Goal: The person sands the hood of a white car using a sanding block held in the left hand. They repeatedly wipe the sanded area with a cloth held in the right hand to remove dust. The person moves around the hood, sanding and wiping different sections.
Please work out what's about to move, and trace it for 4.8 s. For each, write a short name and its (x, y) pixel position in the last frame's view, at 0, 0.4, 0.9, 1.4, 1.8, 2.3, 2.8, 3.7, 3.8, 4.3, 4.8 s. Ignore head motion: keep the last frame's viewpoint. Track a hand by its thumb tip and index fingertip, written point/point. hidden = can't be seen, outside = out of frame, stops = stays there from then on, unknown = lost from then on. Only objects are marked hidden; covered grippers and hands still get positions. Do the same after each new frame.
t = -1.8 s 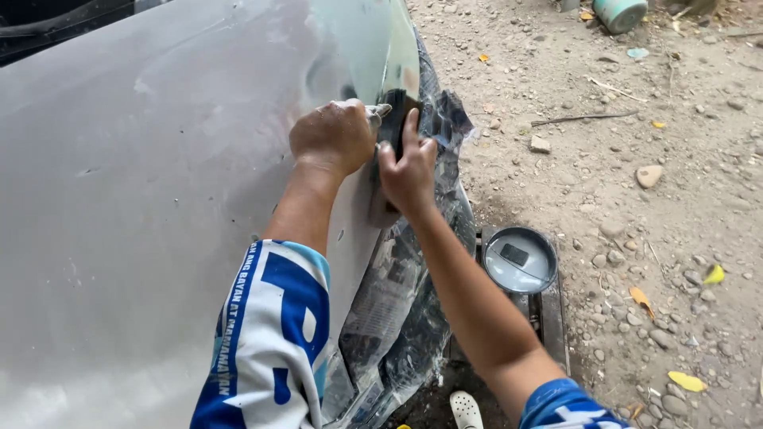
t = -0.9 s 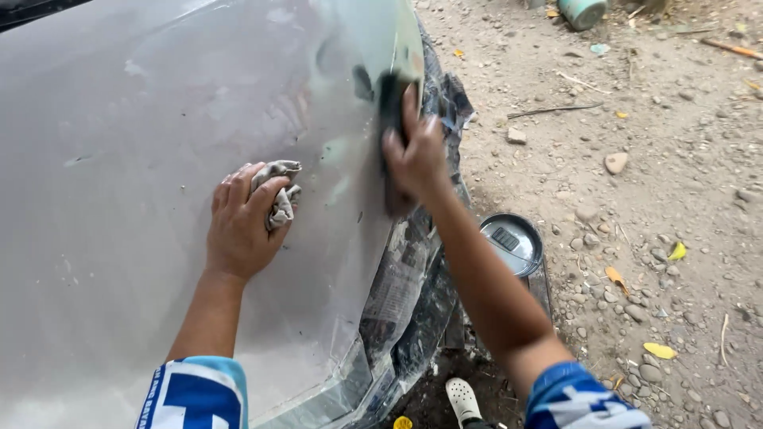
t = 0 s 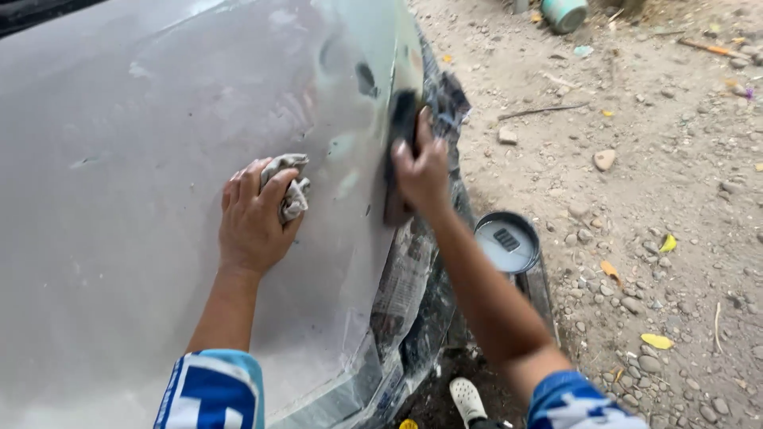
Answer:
wooden sanding block with black sandpaper: (403, 157) (398, 167) (398, 186) (386, 228) (391, 208) (363, 279) (346, 333) (353, 323) (374, 262) (382, 228) (389, 232)
crumpled grey-white cloth: (288, 185) (287, 183) (284, 183) (284, 186) (284, 184) (281, 189) (287, 223) stops
left hand: (299, 205)/(292, 172) (299, 200)/(290, 169) (296, 201)/(289, 170) (296, 201)/(288, 170) (297, 200)/(287, 169) (296, 207)/(287, 183) (297, 238)/(297, 217) stops
right hand: (392, 166)/(417, 128) (390, 173)/(413, 129) (393, 190)/(417, 150) (382, 218)/(408, 177) (386, 205)/(412, 162) (371, 260)/(379, 249) (346, 322)/(350, 299) (360, 318)/(350, 299) (371, 270)/(366, 251) (380, 243)/(381, 212) (389, 244)/(390, 222)

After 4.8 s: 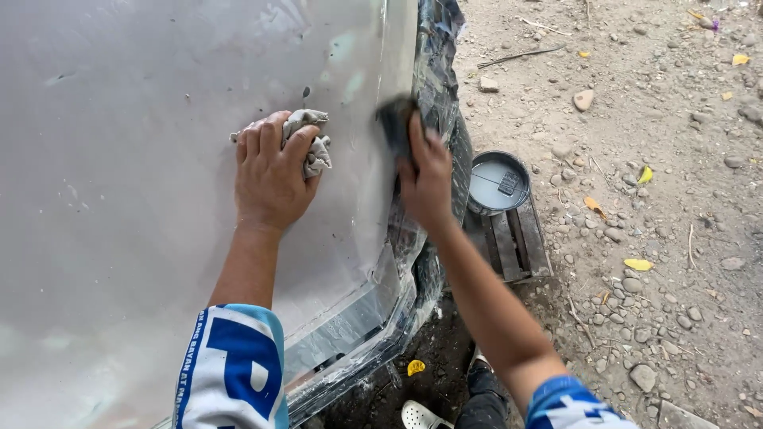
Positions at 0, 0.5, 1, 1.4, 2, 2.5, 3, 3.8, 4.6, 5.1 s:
wooden sanding block with black sandpaper: (405, 150) (394, 210) (387, 212) (379, 214) (402, 112) (381, 173) (372, 229) (381, 227) (376, 247) (359, 259)
right hand: (406, 163)/(406, 138) (397, 209)/(406, 171) (390, 205)/(396, 173) (383, 207)/(400, 168) (391, 130)/(423, 90) (367, 189)/(406, 157) (362, 232)/(403, 203) (369, 235)/(412, 207) (368, 239)/(414, 213) (353, 262)/(397, 229)

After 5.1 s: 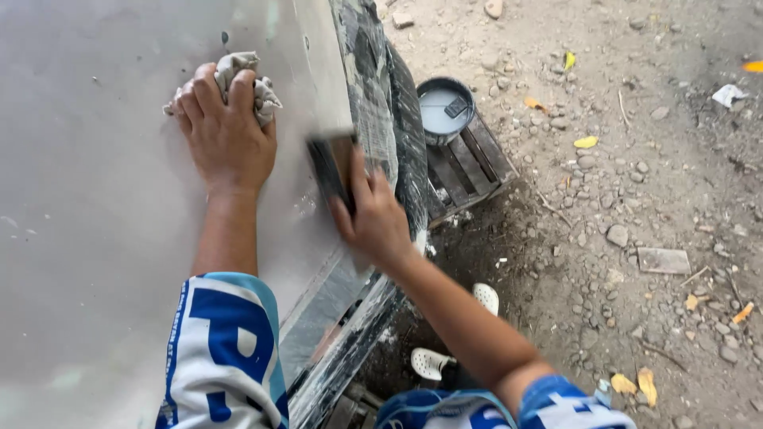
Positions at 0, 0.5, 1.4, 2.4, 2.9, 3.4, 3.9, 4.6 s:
wooden sanding block with black sandpaper: (342, 199) (360, 245) (371, 237) (311, 102) outside (262, 20) (278, 75) outside
crumpled grey-white cloth: (247, 85) (246, 92) (253, 88) (226, 91) outside (123, 112) (114, 120) (198, 167)
left hand: (263, 112)/(250, 82) (261, 111)/(250, 85) (265, 106)/(250, 78) (239, 92)/(212, 74) outside (146, 114)/(104, 94) (130, 122)/(97, 111) (229, 174)/(197, 155)
right hand: (337, 204)/(368, 155) (353, 246)/(375, 199) (356, 229)/(379, 181) (314, 118)/(300, 64) (279, 57)/(259, 7) (276, 50)/outside (289, 95)/(246, 29) outside

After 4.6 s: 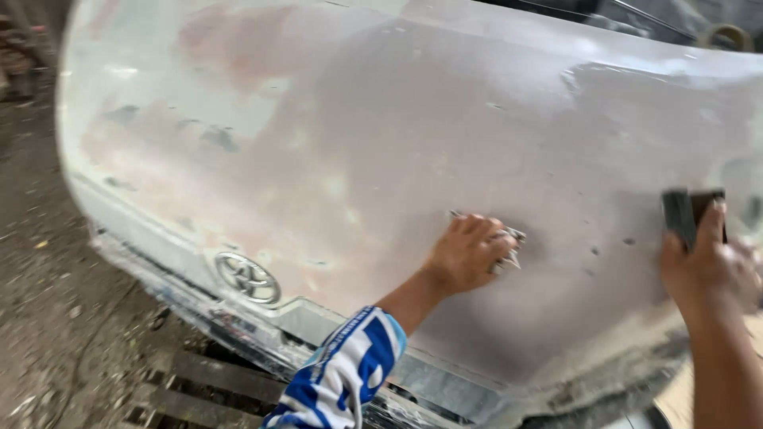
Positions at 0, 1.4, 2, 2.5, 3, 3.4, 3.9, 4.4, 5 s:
wooden sanding block with black sandpaper: (696, 236) (643, 209) (566, 231) (661, 251) (684, 261) (668, 279) (637, 292) (594, 318) (589, 345)
crumpled grey-white cloth: (501, 242) (501, 243) (497, 242) (496, 245) (467, 258) (468, 260) (469, 254) stops
left hand: (501, 262)/(512, 241) (504, 253)/(513, 236) (501, 254)/(509, 236) (501, 253)/(507, 236) (466, 272)/(481, 256) (464, 272)/(481, 255) (463, 269)/(478, 251) stops
right hand: (653, 243)/(702, 210) (651, 241)/(656, 197) (615, 256)/(585, 210) (629, 269)/(662, 240) (634, 273)/(678, 250) (624, 286)/(680, 270) (600, 298)/(658, 285) (582, 316)/(639, 301) (583, 337)/(646, 322)

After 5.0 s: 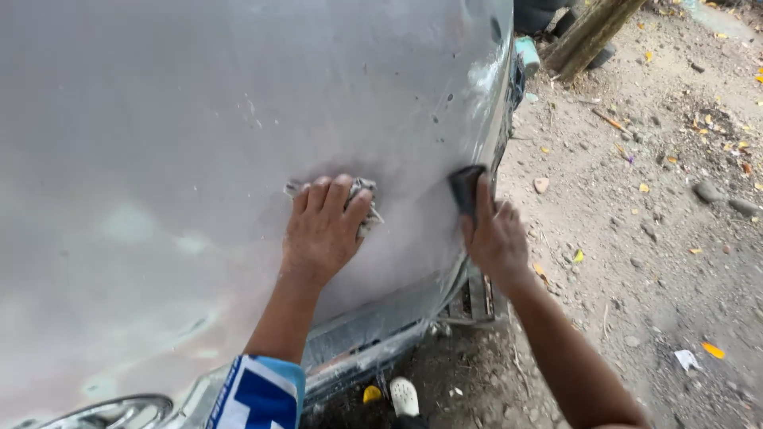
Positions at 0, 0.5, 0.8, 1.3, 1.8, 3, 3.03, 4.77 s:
wooden sanding block with black sandpaper: (473, 206) (477, 166) (460, 191) (438, 201) (441, 173) (491, 180) (491, 180) (440, 166)
crumpled grey-white cloth: (360, 203) (366, 204) (360, 200) (362, 197) (356, 207) (454, 311) (455, 314) hidden
left hand: (361, 215)/(366, 193) (363, 212)/(370, 189) (360, 216)/(369, 189) (360, 213)/(369, 188) (365, 219)/(364, 190) (506, 335)/(456, 307) (501, 335)/(456, 314) (461, 146)/(448, 120)
right hand: (468, 204)/(497, 163) (469, 172)/(494, 132) (455, 191)/(479, 147) (441, 201)/(460, 161) (420, 174)/(441, 119) (447, 313)/(429, 285) (450, 318)/(432, 288) unknown

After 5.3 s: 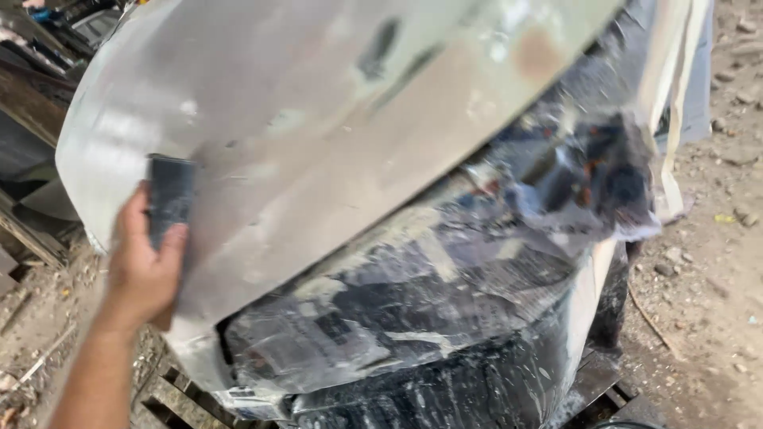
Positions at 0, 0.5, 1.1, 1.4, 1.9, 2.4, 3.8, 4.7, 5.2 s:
wooden sanding block with black sandpaper: (169, 232) (162, 217) (172, 154) (189, 125) (202, 75) (221, 69) (258, 86) (274, 62) (287, 45)
crumpled grey-white cloth: hidden hidden (235, 20) (315, 73) (278, 58) (289, 46) (306, 10) (295, 8) (299, 11)
left hand: (180, 228)/(141, 182) (187, 248)/(161, 189) (191, 183)/(179, 128) (189, 136)/(191, 93) (209, 93)/(196, 42) (229, 91)/(217, 32) (270, 121)/(259, 57) (284, 97)/(288, 27) (292, 71)/(299, 9)

